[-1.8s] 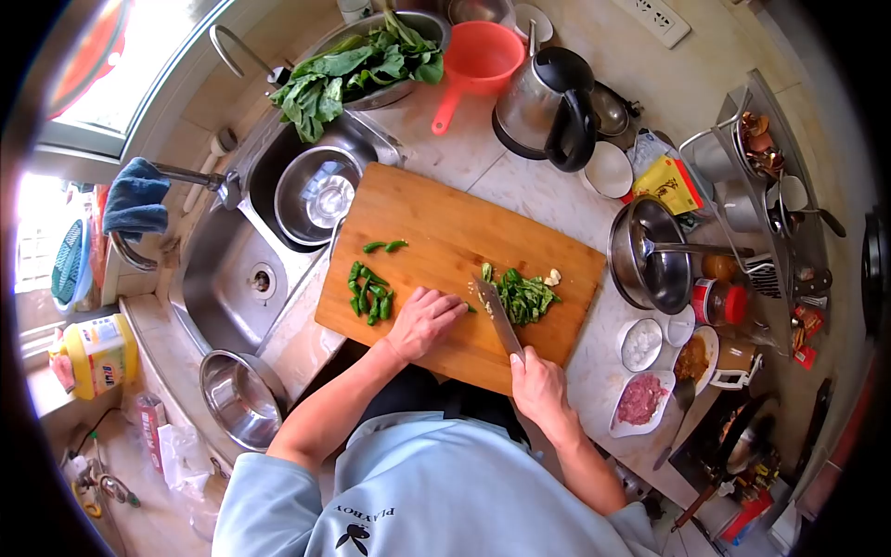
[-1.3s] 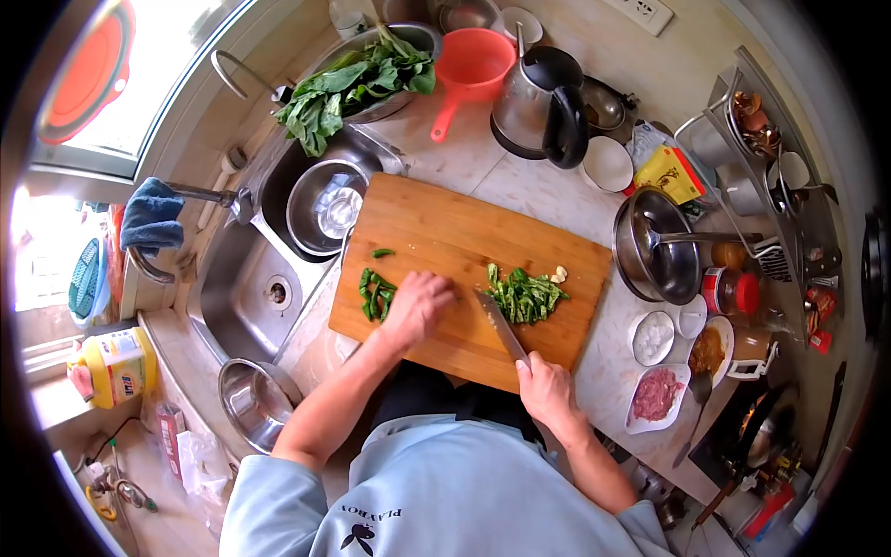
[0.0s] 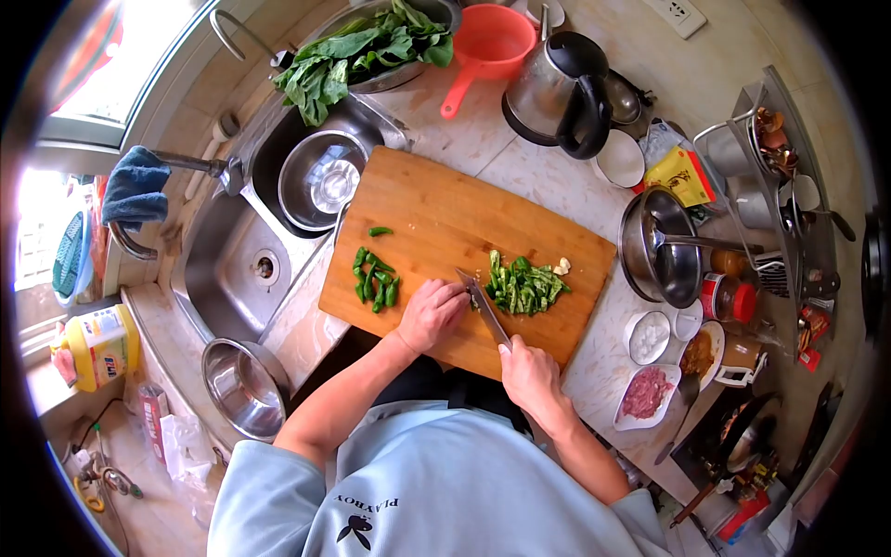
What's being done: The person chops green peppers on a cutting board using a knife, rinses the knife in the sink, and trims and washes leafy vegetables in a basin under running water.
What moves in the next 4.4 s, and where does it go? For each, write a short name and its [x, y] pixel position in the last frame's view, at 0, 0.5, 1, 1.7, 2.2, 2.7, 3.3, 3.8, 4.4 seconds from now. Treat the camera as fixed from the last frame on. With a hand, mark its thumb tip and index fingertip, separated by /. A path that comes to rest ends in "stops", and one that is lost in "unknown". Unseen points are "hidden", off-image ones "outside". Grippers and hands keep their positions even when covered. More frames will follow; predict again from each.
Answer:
kitchen cleaver with dark handle: [486, 309] [479, 321] [505, 312] [487, 316] [506, 311] [505, 322] [492, 331] [491, 310] [487, 328]
small green pepper: [379, 231] [385, 232] [477, 303] [473, 299] hidden hidden hidden hidden hidden
small green pepper: hidden hidden hidden hidden hidden [456, 306] [476, 315] stops
left hand: [461, 306]/[468, 295] [379, 242]/[383, 227] [456, 314]/[473, 298] [462, 313]/[471, 299] [436, 307]/[429, 293] [439, 317]/[453, 300] [457, 321]/[470, 307] [455, 325]/[466, 314] [451, 330]/[462, 316]
right hand: [505, 347]/[514, 355] [500, 358]/[510, 365] [522, 355]/[529, 363] [507, 358]/[516, 366] [523, 353]/[530, 362] [523, 360]/[532, 368] [514, 372]/[523, 377] [513, 352]/[521, 360] [508, 360]/[519, 366]

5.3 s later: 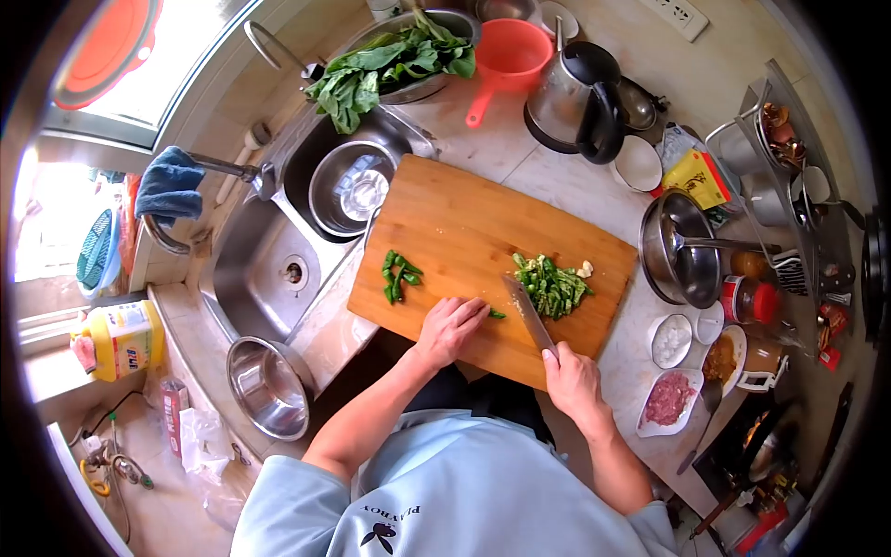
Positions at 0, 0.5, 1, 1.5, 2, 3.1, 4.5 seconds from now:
kitchen cleaver with dark handle: [529, 315] [514, 329] [505, 326] [500, 326] [525, 311] [494, 312] [516, 312]
small green pepper: hidden hidden hidden hidden [466, 291] [482, 303] hidden
pointed green pepper: [411, 269] [411, 269] [411, 269] [411, 269] [411, 269] [411, 269] [445, 280]
left hand: [472, 325]/[488, 308] [478, 324]/[489, 308] [477, 325]/[485, 309] [425, 290]/[420, 272] [465, 316]/[472, 301] [474, 327]/[479, 313] [429, 295]/[443, 272]
right hand: [549, 352]/[558, 359] [536, 364]/[547, 371] [525, 361]/[535, 368] [524, 365]/[533, 371] [545, 356]/[553, 363] [518, 349]/[528, 356] [534, 349]/[543, 356]

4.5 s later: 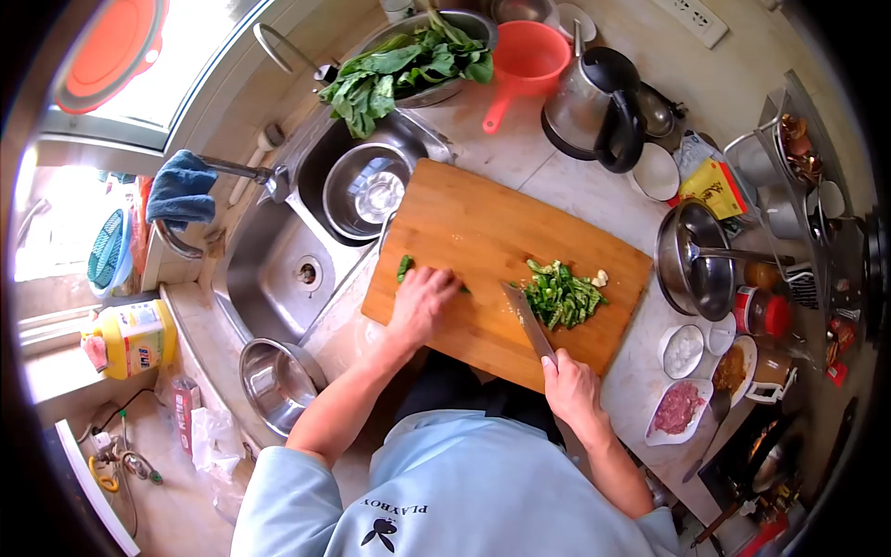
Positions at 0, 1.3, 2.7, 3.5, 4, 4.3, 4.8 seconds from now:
kitchen cleaver with dark handle: [530, 322] [519, 313] [523, 322] [517, 341] [526, 307] [514, 330] [523, 332]
pointed green pepper: [461, 288] [510, 311] hidden hidden hidden hidden hidden
long green pepper: [417, 301] [417, 301] [465, 317] [501, 320] [487, 313] [493, 318] [495, 308]
left hand: [444, 303]/[459, 280] [492, 330]/[505, 316] [447, 332]/[452, 312] [476, 326]/[488, 313] [473, 331]/[482, 319] [476, 330]/[486, 318] [465, 320]/[470, 305]
right hand: [547, 359]/[556, 366] [546, 346]/[555, 354] [542, 356]/[553, 364] [537, 377]/[548, 383] [543, 347]/[553, 355] [536, 364]/[548, 370] [541, 367]/[551, 374]

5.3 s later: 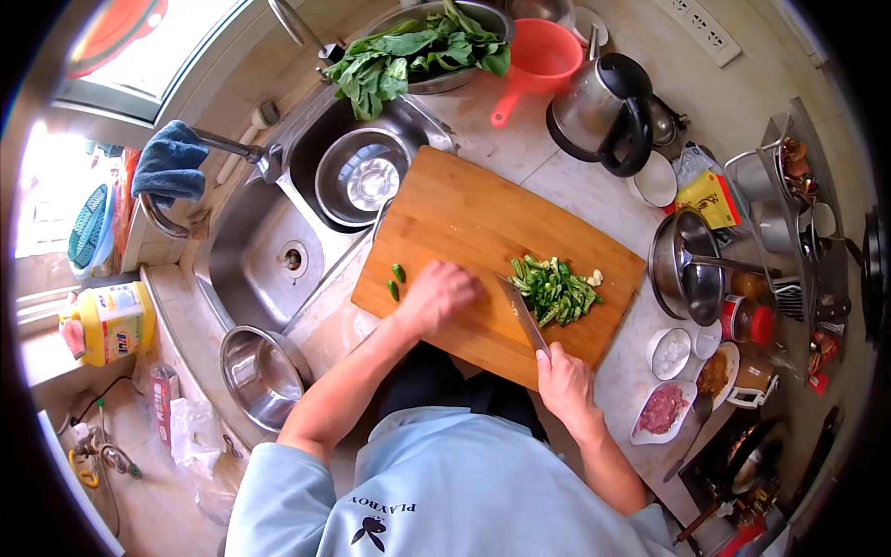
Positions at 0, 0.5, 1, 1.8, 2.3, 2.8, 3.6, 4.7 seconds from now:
kitchen cleaver with dark handle: [525, 315] [508, 326] [507, 315] [526, 314] [508, 332] [495, 316] [498, 322] [502, 321]
small green pepper: [444, 278] [488, 301] [490, 305] hidden hidden hidden hidden hidden
small green pepper: [398, 273] [398, 273] [398, 273] [451, 292] [487, 305] [487, 301] [504, 294] hidden
small green pepper: [394, 291] [394, 291] [394, 291] [394, 291] [394, 291] [394, 291] hidden [482, 300]
left hand: [462, 304]/[477, 288] [477, 325]/[488, 309] [476, 323]/[487, 309] [478, 327]/[493, 309] [477, 323]/[487, 307] [478, 324]/[487, 308] [428, 302]/[430, 287] [473, 324]/[486, 310]
right hand: [542, 355]/[551, 362] [525, 363]/[536, 368] [525, 351]/[533, 359] [542, 353]/[549, 360] [528, 367]/[539, 374] [517, 352]/[525, 359] stops

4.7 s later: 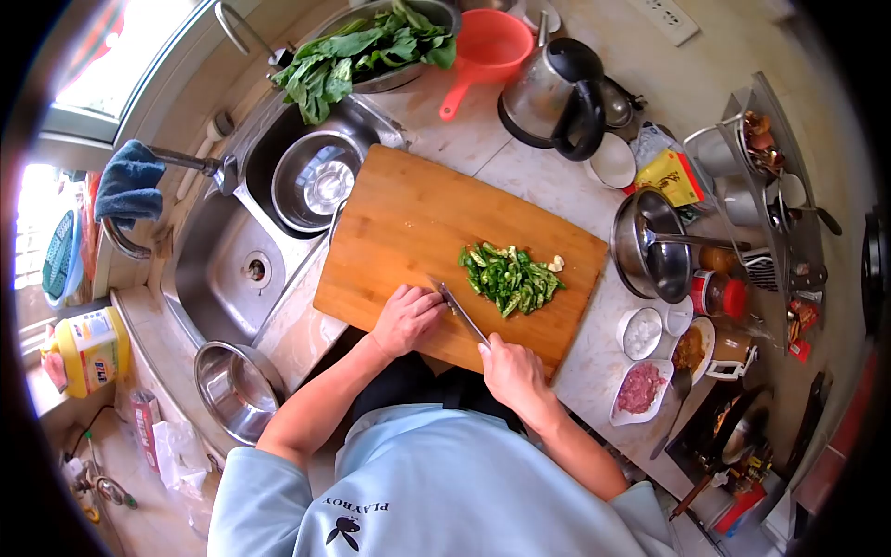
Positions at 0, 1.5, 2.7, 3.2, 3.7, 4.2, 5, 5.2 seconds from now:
kitchen cleaver with dark handle: [464, 315] [254, 284] [176, 256] [342, 242] [389, 252] [354, 243] stops
shiny stainless steel basin: [238, 391] [238, 391] [238, 391] [238, 391] [199, 370] [115, 341] [211, 310] [229, 272]
left hand: [435, 320]/[446, 305] [196, 203]/[209, 199] [153, 269]/[166, 281] [202, 294]/[201, 288] [167, 353]/[165, 352] [113, 370]/[114, 374] [194, 345]/[191, 353] [224, 307]/[221, 309]
right hand: [485, 347]/[495, 354] [283, 308]/[292, 317] [208, 263]/[205, 257] [386, 299]/[382, 264] [421, 313]/[420, 278] [243, 219]/[247, 204] [269, 288]/[278, 266] [295, 282]/[304, 264]

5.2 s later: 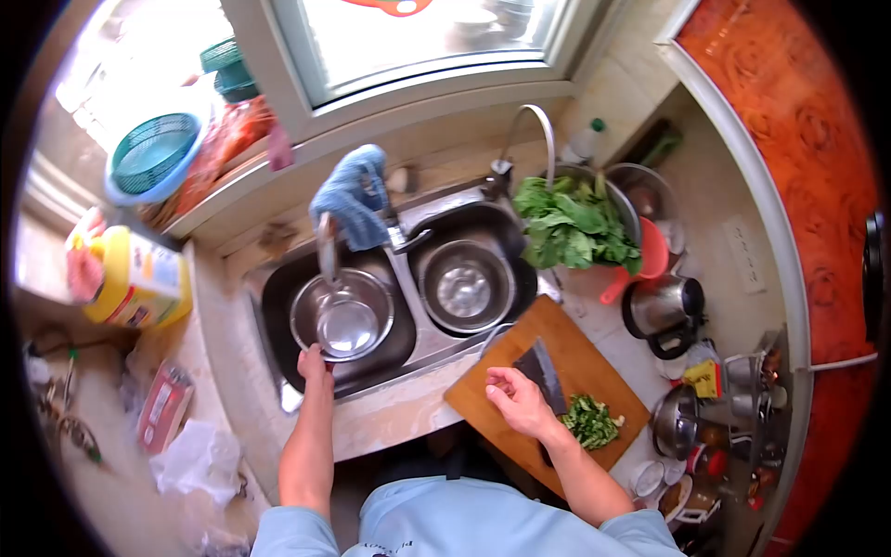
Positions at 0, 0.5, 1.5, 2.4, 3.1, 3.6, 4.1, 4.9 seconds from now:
leafy green vegetable stalk: hidden [559, 219] [538, 244] [373, 375] [290, 395] [304, 399] [308, 409] [343, 424]
left hand: [322, 343]/[316, 343] [333, 353]/[328, 357] [499, 287]/[492, 228] [389, 348]/[395, 330] [277, 327]/[304, 336] [335, 365]/[337, 371] [353, 397]/[350, 400] [369, 404]/[366, 418]
right hand: [490, 388]/[491, 374] [567, 174]/[574, 183] [548, 266]/[551, 255] [392, 343]/[396, 330] [316, 356]/[319, 361] [350, 375]/[345, 376] [351, 390]/[367, 396] [372, 402]/[378, 409]

